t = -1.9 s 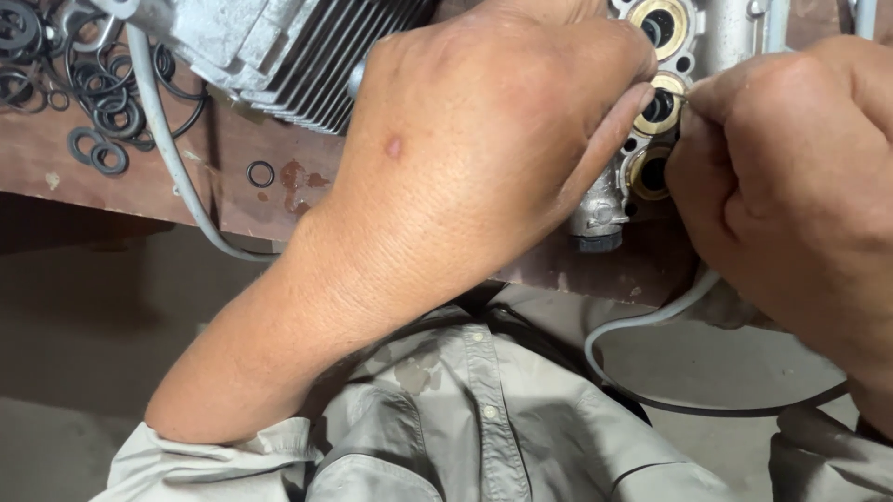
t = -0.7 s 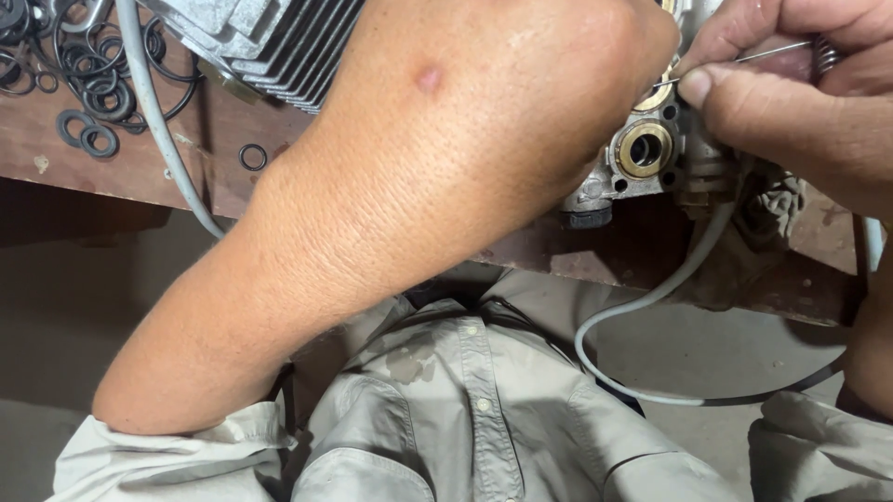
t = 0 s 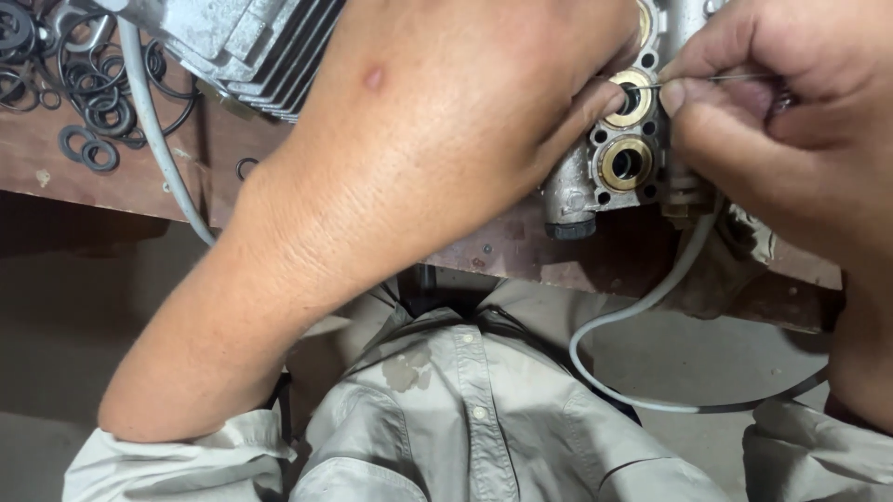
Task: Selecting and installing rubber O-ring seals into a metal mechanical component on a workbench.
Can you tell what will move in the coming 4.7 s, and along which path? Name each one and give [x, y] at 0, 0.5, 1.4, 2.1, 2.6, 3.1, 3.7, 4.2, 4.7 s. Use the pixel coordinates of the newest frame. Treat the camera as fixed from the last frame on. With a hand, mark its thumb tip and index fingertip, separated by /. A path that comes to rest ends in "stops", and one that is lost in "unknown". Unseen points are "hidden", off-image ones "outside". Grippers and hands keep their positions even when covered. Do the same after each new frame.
thin wire pick with coiled end: [726, 78] [754, 59] [807, 22] [738, 145] [738, 180] [750, 158] [765, 169] [805, 174] [788, 49]
left hand: [610, 73]/[551, 65] [614, 67]/[562, 61] [558, 42]/[577, 58] [433, 157]/[431, 175] [488, 203]/[488, 207] [486, 200]/[489, 214] [483, 198]/[487, 211] [486, 194]/[492, 198] [587, 144]/[609, 98]
right hand: [673, 82]/[673, 95] [683, 93]/[687, 114] [736, 61]/[731, 41] [712, 148]/[748, 125] [685, 168]/[701, 178] [697, 187]/[712, 159] [719, 153]/[724, 163] [750, 174]/[741, 157] [726, 68]/[731, 52]

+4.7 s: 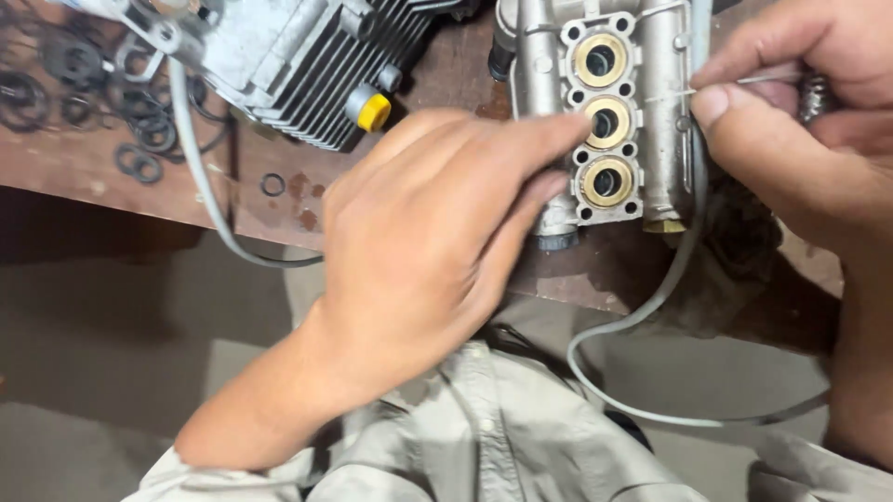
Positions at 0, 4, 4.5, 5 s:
thin wire pick with coiled end: [760, 81] [700, 97] [695, 141] [728, 138]
left hand: [553, 165]/[572, 125] [596, 282]/[555, 190] [564, 296]/[552, 239] [568, 297]/[559, 242]
right hand: [704, 97]/[709, 83] [652, 108]/[661, 111] [664, 139]/[673, 129] [660, 139]/[678, 135]

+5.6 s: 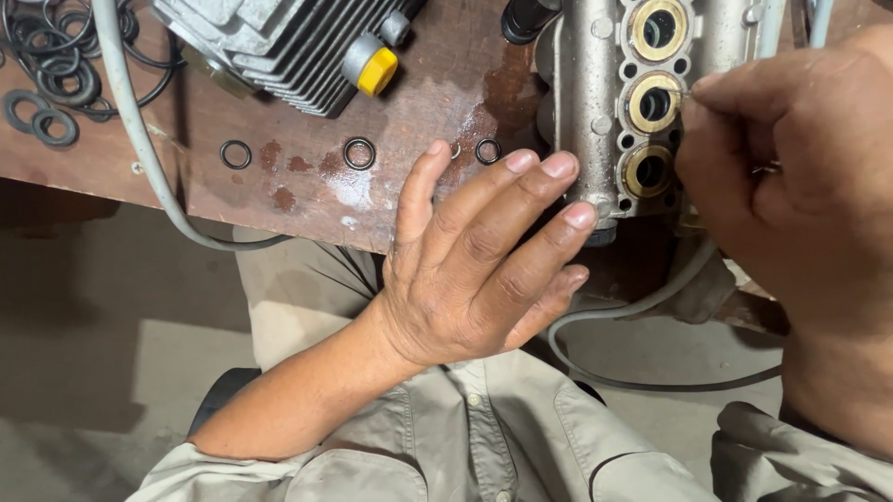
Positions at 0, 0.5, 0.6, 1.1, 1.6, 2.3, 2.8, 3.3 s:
thin wire pick with coiled end: [726, 123] [761, 76] [760, 71] [752, 70] [745, 68] [766, 60] [759, 65] [753, 70]
metal pump head with three brass ports: [653, 105] [653, 105] [654, 94] [657, 91] [658, 93] [674, 96] [659, 96] [668, 103]
left hand: [576, 267]/[580, 210] [585, 271]/[580, 193] [585, 265]/[581, 192] [641, 145]/[634, 104] [647, 148]/[640, 97] [656, 93]/[635, 86] [638, 111]/[627, 87] [626, 112]/[616, 109]
right hand: [697, 90]/[713, 152] [699, 78]/[705, 83] [691, 82]/[703, 85] [704, 68]/[697, 95] [692, 75]/[691, 89] [703, 91]/[715, 86] [716, 73]/[719, 94] [685, 103]/[705, 124]

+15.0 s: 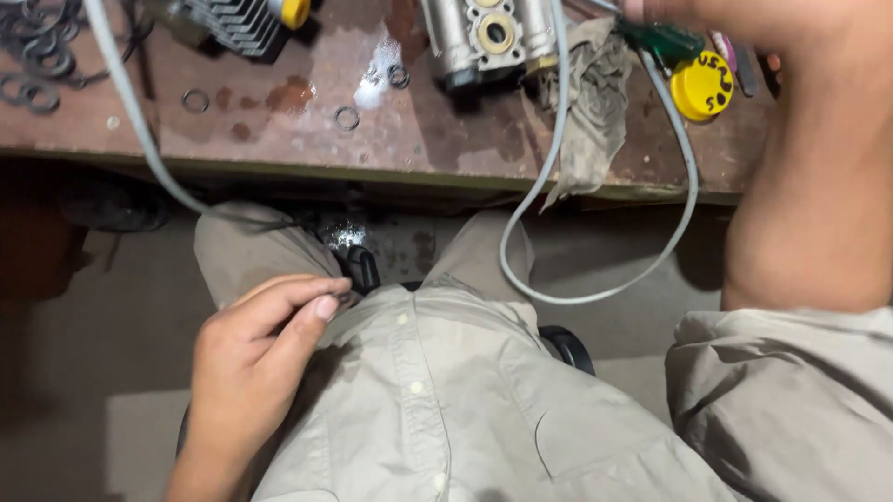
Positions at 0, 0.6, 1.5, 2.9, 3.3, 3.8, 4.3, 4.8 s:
black rubber O-ring: [343, 296] [423, 446] [442, 458] [443, 467] [449, 466] [442, 476] [448, 464] [434, 467]
left hand: [331, 300]/[347, 291] [413, 451]/[413, 443] [430, 487]/[431, 475] [426, 480]/[423, 496] [425, 492]/[420, 501] [428, 493]/outside [440, 501]/outside [419, 493]/outside
right hand: [655, 51]/[666, 56] [456, 425]/[450, 398] [442, 436]/[461, 446] [435, 445]/[432, 424] [452, 453]/[461, 431] [454, 471]/[453, 449] [461, 428]/[465, 415] [444, 448]/[453, 426]

